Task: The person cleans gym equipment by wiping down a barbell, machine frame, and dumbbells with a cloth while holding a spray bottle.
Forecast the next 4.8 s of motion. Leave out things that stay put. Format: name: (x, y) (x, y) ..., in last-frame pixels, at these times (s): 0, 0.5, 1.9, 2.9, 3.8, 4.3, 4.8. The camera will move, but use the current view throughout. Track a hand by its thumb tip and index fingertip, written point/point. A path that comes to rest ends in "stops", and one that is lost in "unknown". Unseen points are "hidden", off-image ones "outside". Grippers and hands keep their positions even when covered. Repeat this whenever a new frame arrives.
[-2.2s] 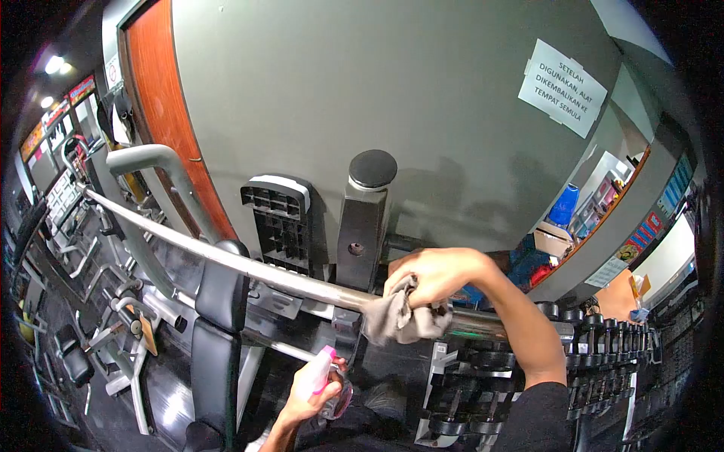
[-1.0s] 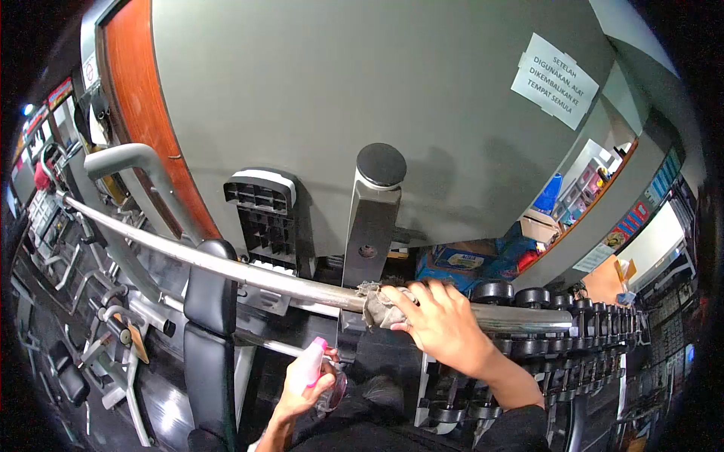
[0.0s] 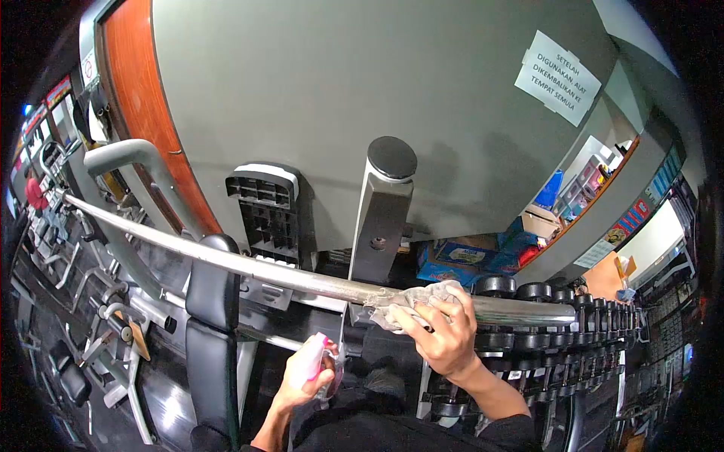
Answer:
gray cleaning cloth: (414, 306) (353, 307) (393, 275) (411, 320) (426, 285) (432, 276) (431, 290)
clear spray bottle with pink nozzle: (321, 365) (310, 369) (306, 389) (335, 383) (333, 373) (317, 380) (332, 370)
left hand: (338, 368)/(334, 345) (317, 366)/(312, 342) (314, 388)/(314, 364) (348, 378)/(343, 358) (345, 363)/(339, 347) (325, 371)/(319, 352) (341, 364)/(337, 343)
right hand: (413, 320)/(399, 310) (361, 317)/(349, 294) (397, 286)/(410, 265) (444, 312)/(420, 300) (430, 285)/(440, 284) (437, 279)/(448, 271) (434, 309)/(426, 293)

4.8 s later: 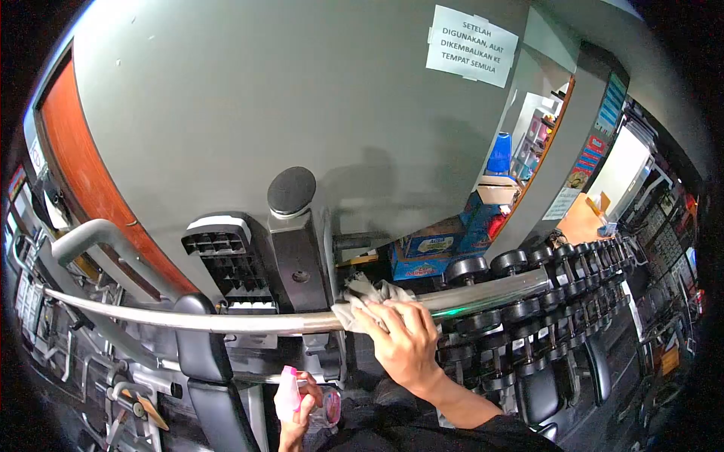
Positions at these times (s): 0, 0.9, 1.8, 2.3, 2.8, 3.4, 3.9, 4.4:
gray cleaning cloth: (369, 305) (357, 302) (371, 341) (378, 353) (333, 303) (334, 311) (353, 360) (303, 366)
clear spray bottle with pink nozzle: (307, 399) (301, 400) (283, 402) (286, 413) (293, 412) (290, 424) (279, 414) (283, 423)
left hand: (312, 392)/(306, 373) (304, 391)/(296, 374) (285, 393)/(275, 374) (288, 402)/(279, 385) (297, 402)/(292, 387) (291, 415)/(282, 396) (281, 405)/(272, 387) (286, 414)/(276, 398)
right hand: (378, 322)/(363, 309) (349, 320)/(342, 295) (392, 335)/(379, 336) (398, 344)/(387, 330) (357, 309)/(357, 299) (354, 329)/(343, 303) (365, 347)/(360, 341) (322, 368)/(306, 360)

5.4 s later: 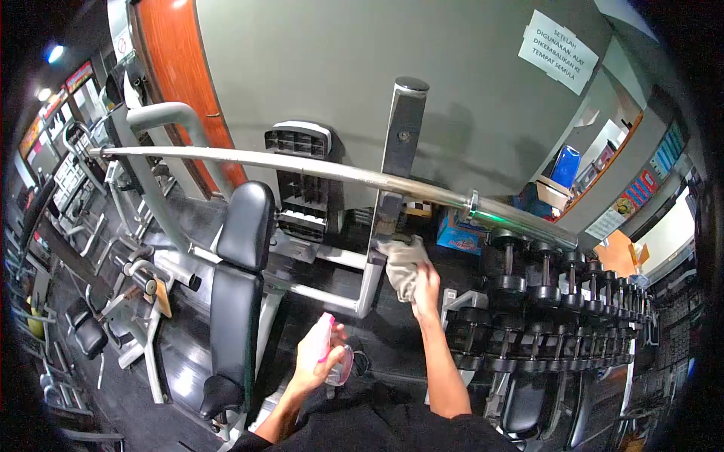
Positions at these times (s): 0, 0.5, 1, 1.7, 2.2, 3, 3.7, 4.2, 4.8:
gray cleaning cloth: (403, 266) (378, 268) (401, 285) (463, 182) (512, 174) (470, 159) (456, 175) (440, 196) (434, 200)
clear spray bottle with pink nozzle: (329, 350) (327, 376) (352, 310) (425, 261) (446, 241) (428, 241) (457, 208) (462, 180) (479, 120)
left hand: (344, 345)/(339, 322) (341, 373)/(333, 349) (368, 307)/(364, 294) (440, 259)/(428, 255) (471, 247)/(449, 221) (449, 236)/(421, 223) (469, 199)/(448, 184) (476, 169)/(460, 170) (493, 118)/(480, 112)
right hand: (420, 259)/(412, 255) (382, 261)/(378, 253) (419, 268)/(398, 267) (473, 202)/(470, 177) (527, 174)/(519, 147) (472, 135)/(460, 147) (453, 154)/(442, 163) (440, 180)/(429, 186) (435, 183)/(420, 188)

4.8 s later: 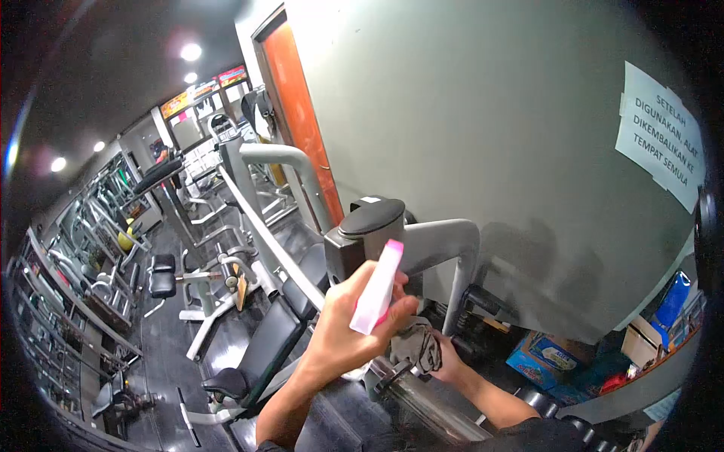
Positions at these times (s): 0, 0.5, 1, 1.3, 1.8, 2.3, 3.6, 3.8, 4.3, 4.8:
gray cleaning cloth: (416, 345) (424, 350) (427, 353) (433, 342) (455, 300) (361, 212) (379, 210) (373, 231) (407, 194) (384, 312)
clear spray bottle with pink nozzle: (373, 301) (423, 291) (438, 291) (455, 282) (410, 261) (321, 317) (319, 324) (317, 325) (332, 316) (326, 324)
left hand: (413, 299)/(398, 284) (448, 290)/(430, 282) (457, 294)/(439, 283) (472, 283)/(457, 279) (457, 261)/(441, 239) (364, 314)/(329, 271) (343, 315)/(316, 286) (344, 311)/(317, 280) (360, 308)/(336, 272) (354, 315)/(325, 278)
right hand: (428, 327)/(410, 325) (440, 329)/(422, 329) (438, 335)/(422, 333) (455, 328)/(436, 321) (476, 291)/(455, 285) (377, 236)/(362, 213) (379, 234)/(382, 209) (376, 259)/(377, 233) (399, 214)/(403, 200) (375, 325)/(376, 311)

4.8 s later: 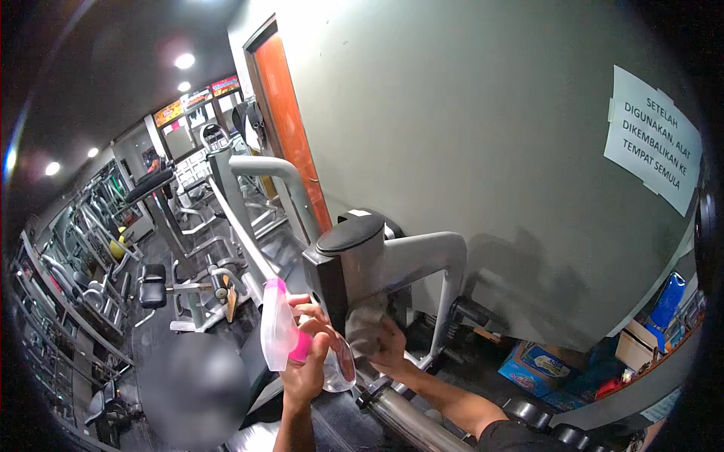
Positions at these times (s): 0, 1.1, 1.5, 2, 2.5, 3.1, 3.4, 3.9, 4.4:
gray cleaning cloth: (366, 327) (365, 308) (391, 315) (384, 316) (368, 342) (412, 209) (392, 229) (413, 203) (401, 237)
clear spray bottle with pink nozzle: (302, 340) (295, 350) (297, 349) (296, 348) (298, 349) (296, 347) (288, 349) (283, 357) (288, 351)
left hand: (329, 332)/(302, 295) (314, 339)/(290, 301) (315, 337)/(291, 303) (314, 340)/(290, 302) (316, 341)/(289, 303) (312, 342)/(290, 304) (310, 346)/(287, 307) (317, 355)/(295, 315) (313, 350)/(286, 308)
right hand: (358, 339)/(359, 326) (354, 330)/(351, 312) (385, 321)/(384, 313) (373, 334)/(371, 316) (366, 360)/(363, 353) (410, 216)/(411, 207) (393, 248)/(396, 210) (420, 197)/(420, 178) (390, 241)/(384, 221)

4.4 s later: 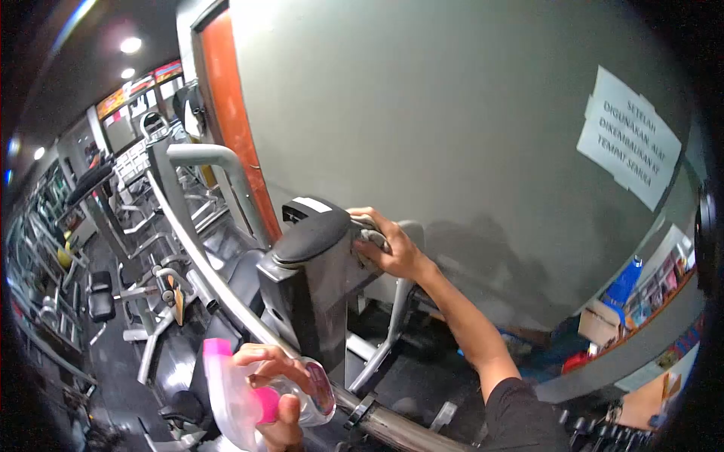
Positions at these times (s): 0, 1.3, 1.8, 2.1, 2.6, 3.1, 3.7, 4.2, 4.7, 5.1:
gray cleaning cloth: (369, 234) (387, 227) (387, 224) (389, 232) (374, 251) (424, 236) (415, 232) (358, 276) (391, 245) (414, 240)
clear spray bottle with pink nozzle: (264, 399) (282, 378) (292, 361) (288, 366) (289, 365) (282, 369) (285, 373) (291, 367) (293, 362) (288, 367)
left hand: (297, 398)/(247, 341) (315, 371)/(272, 320) (324, 350)/(322, 333) (323, 352)/(293, 308) (321, 354)/(290, 308) (316, 355)/(286, 309) (317, 361)/(278, 310) (324, 358)/(287, 305) (325, 353)/(294, 301) (324, 356)/(291, 308)
right hand: (357, 240)/(347, 216) (396, 232)/(384, 214) (389, 226)/(392, 213) (390, 244)/(394, 224) (376, 268)/(378, 248) (423, 238)/(427, 226) (416, 241)/(418, 227) (359, 298)/(356, 278) (391, 259)/(396, 238) (409, 248)/(413, 235)

